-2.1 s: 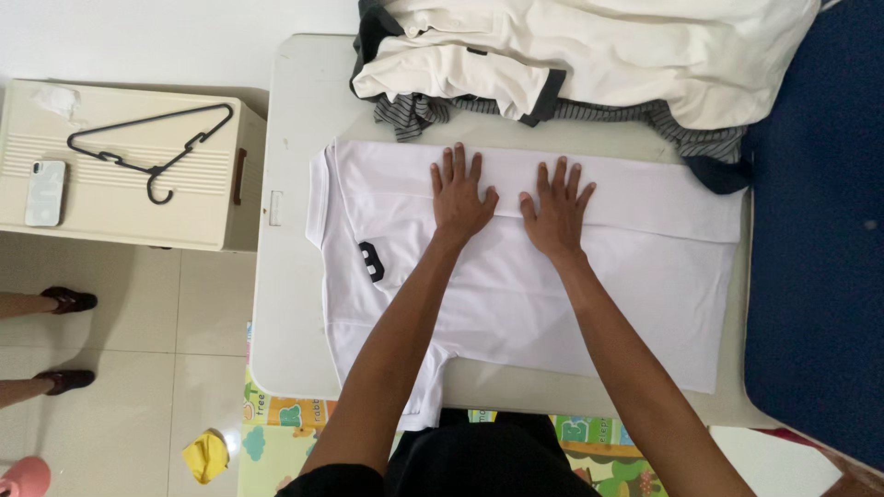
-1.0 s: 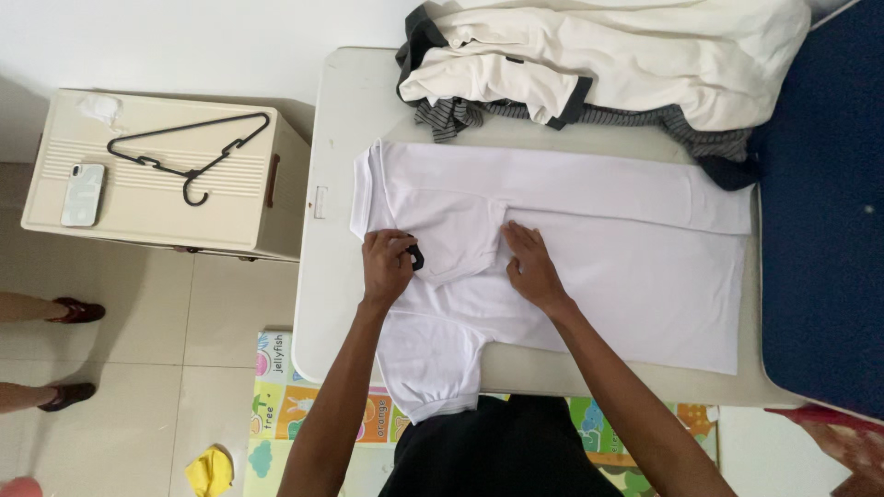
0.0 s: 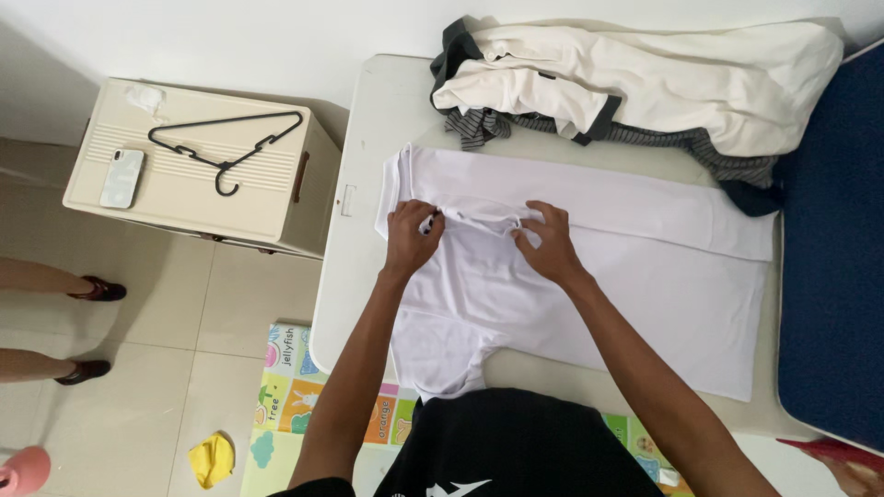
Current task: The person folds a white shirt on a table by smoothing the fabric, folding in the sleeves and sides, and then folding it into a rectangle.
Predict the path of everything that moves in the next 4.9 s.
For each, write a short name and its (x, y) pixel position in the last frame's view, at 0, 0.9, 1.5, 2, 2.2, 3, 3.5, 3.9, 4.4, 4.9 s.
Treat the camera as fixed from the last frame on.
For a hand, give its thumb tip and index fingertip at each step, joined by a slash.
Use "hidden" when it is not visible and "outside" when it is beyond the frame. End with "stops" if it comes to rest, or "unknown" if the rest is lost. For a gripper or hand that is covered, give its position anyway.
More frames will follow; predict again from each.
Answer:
left hand: (440, 220)/(437, 214) (448, 180)/(435, 173) (464, 161)/(458, 161) (478, 167)/(474, 159) (478, 169)/(470, 166) (469, 162)/(451, 161) (460, 166)/(451, 150) (487, 194)/(469, 163) (487, 190)/(482, 159) (469, 182)/(457, 150)
right hand: (515, 237)/(518, 227) (511, 175)/(520, 167) (513, 174)/(518, 170) (508, 173)/(509, 165) (505, 173)/(509, 169) (504, 167)/(508, 166) (500, 177)/(505, 156) (492, 198)/(504, 163) (491, 197)/(503, 162) (486, 191)/(499, 157)

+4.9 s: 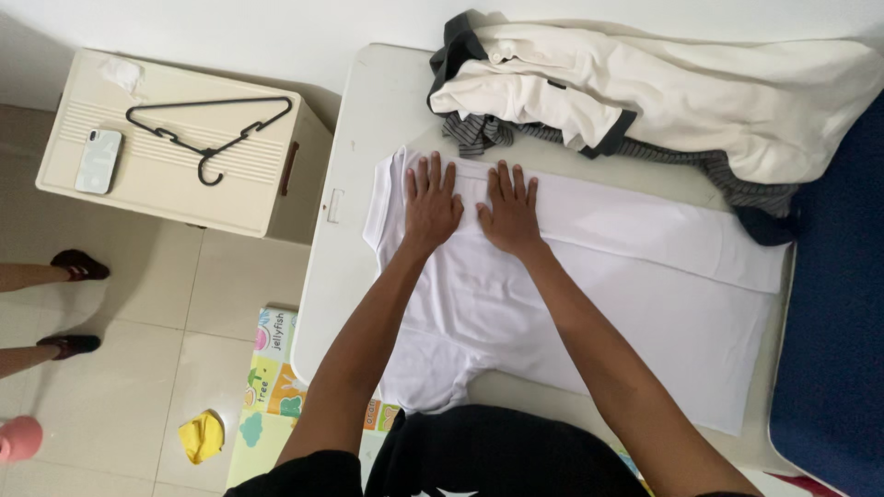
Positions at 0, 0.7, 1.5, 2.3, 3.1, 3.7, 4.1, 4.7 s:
white polo shirt: (564, 283) (564, 283) (564, 283) (564, 283) (562, 294) (571, 289) (569, 263) (566, 258)
left hand: (461, 197)/(451, 162) (448, 250)/(434, 216) (440, 313)/(433, 286) (456, 365)/(450, 341) (458, 399)/(454, 387) (463, 373)/(462, 365) (473, 307)/(468, 302) (438, 265)/(434, 254)
right hand: (479, 207)/(495, 171) (657, 291)/(686, 273) (653, 338)/(687, 322) (685, 428)/(702, 406) (706, 448)/(704, 434) (750, 424)/(745, 410) (753, 362)/(747, 352) (751, 330)/(748, 323)

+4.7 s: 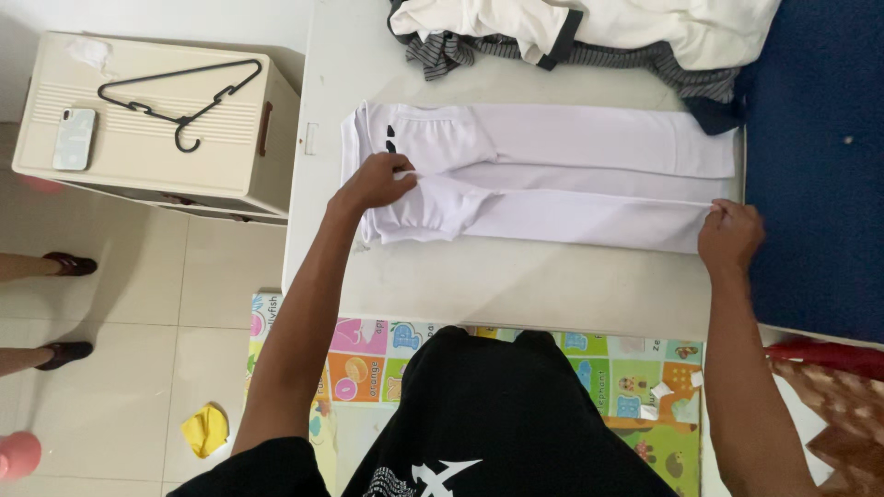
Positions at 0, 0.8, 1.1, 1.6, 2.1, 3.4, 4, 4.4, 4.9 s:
white polo shirt: (539, 177) (549, 164) (550, 165) (549, 166) (547, 163) (540, 159) (542, 165) (538, 163) (539, 173)
left hand: (411, 180)/(407, 173) (396, 132)/(398, 116) (400, 130)/(399, 113) (377, 139)/(367, 116) (379, 211)/(366, 201) (353, 188)/(343, 191) (353, 186)/(345, 175) (514, 185)/(526, 170) (553, 184)/(557, 165)
right hand: (718, 211)/(715, 207) (707, 175)/(709, 177) (702, 170)/(705, 172) (707, 185)/(715, 167) (710, 235)/(733, 227) (716, 221)/(723, 221) (715, 220)/(733, 212) (712, 209)/(745, 196) (711, 202)/(731, 200)

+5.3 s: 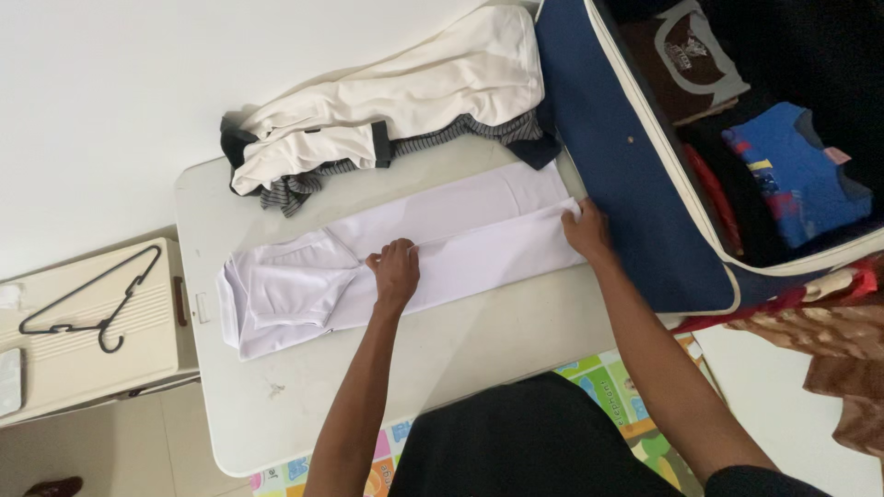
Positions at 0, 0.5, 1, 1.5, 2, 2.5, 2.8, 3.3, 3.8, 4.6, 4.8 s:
left hand: (414, 248)/(412, 246) (416, 246)/(413, 243) (460, 267)/(452, 239) (466, 268)/(449, 234) (472, 273)/(450, 233) (476, 275)/(449, 233) (475, 275)/(447, 233) (476, 276)/(447, 234) (433, 290)/(419, 266) (271, 335)/(269, 316) (256, 328)/(243, 309)
right hand: (565, 211)/(577, 202) (564, 212)/(576, 210) (569, 229)/(581, 226) (579, 231)/(585, 227) (464, 261)/(459, 241) (522, 238)/(533, 214) (501, 247)/(515, 219) (478, 257)/(488, 230) (519, 241)/(538, 211) (387, 280)/(373, 257) (359, 301)/(331, 286)

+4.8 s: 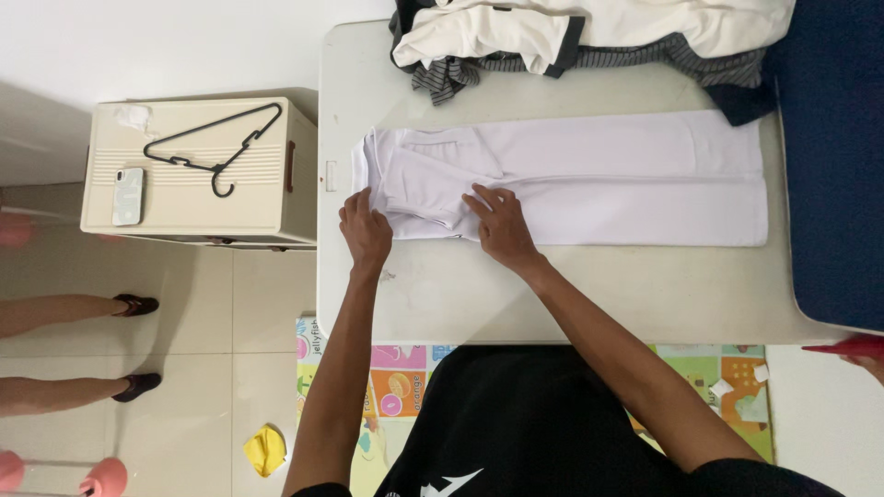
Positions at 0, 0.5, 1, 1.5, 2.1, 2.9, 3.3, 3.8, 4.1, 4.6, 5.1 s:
left hand: (374, 212)/(367, 189) (378, 195)/(375, 195) (367, 242)/(364, 234) (369, 245)/(367, 241) (452, 230)/(449, 205) (407, 221)/(390, 192) (419, 221)/(402, 187) (418, 215)/(409, 184) (416, 214)/(407, 181) (436, 204)/(427, 172) (454, 163)/(433, 132)
right hand: (487, 222)/(467, 197) (485, 168)/(485, 163) (491, 169)/(501, 162) (492, 167)/(502, 151) (455, 229)/(475, 187) (453, 232)/(477, 188) (451, 232)/(475, 188) (450, 233)/(480, 187) (451, 223)/(478, 180) (467, 205)/(491, 167) (466, 204)/(488, 164)

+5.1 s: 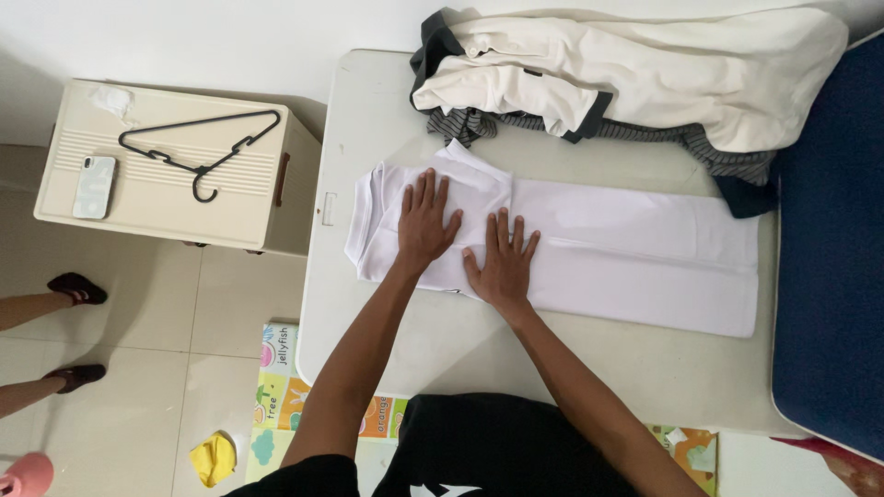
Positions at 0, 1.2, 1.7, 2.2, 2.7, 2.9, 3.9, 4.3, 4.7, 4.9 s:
left hand: (459, 212)/(442, 177) (450, 238)/(439, 211) (462, 262)/(441, 227) (459, 265)/(439, 232) (389, 200)/(403, 204) (407, 222)/(407, 221) (402, 236)/(402, 234) (437, 239)/(433, 217) (454, 241)/(446, 209) (438, 237)/(425, 203)
right hand: (467, 254)/(494, 217) (493, 206)/(502, 194) (494, 190)/(518, 163) (474, 189)/(482, 179) (450, 259)/(447, 241) (460, 267)/(452, 252) (477, 275)/(480, 262) (471, 279)/(479, 258) stops

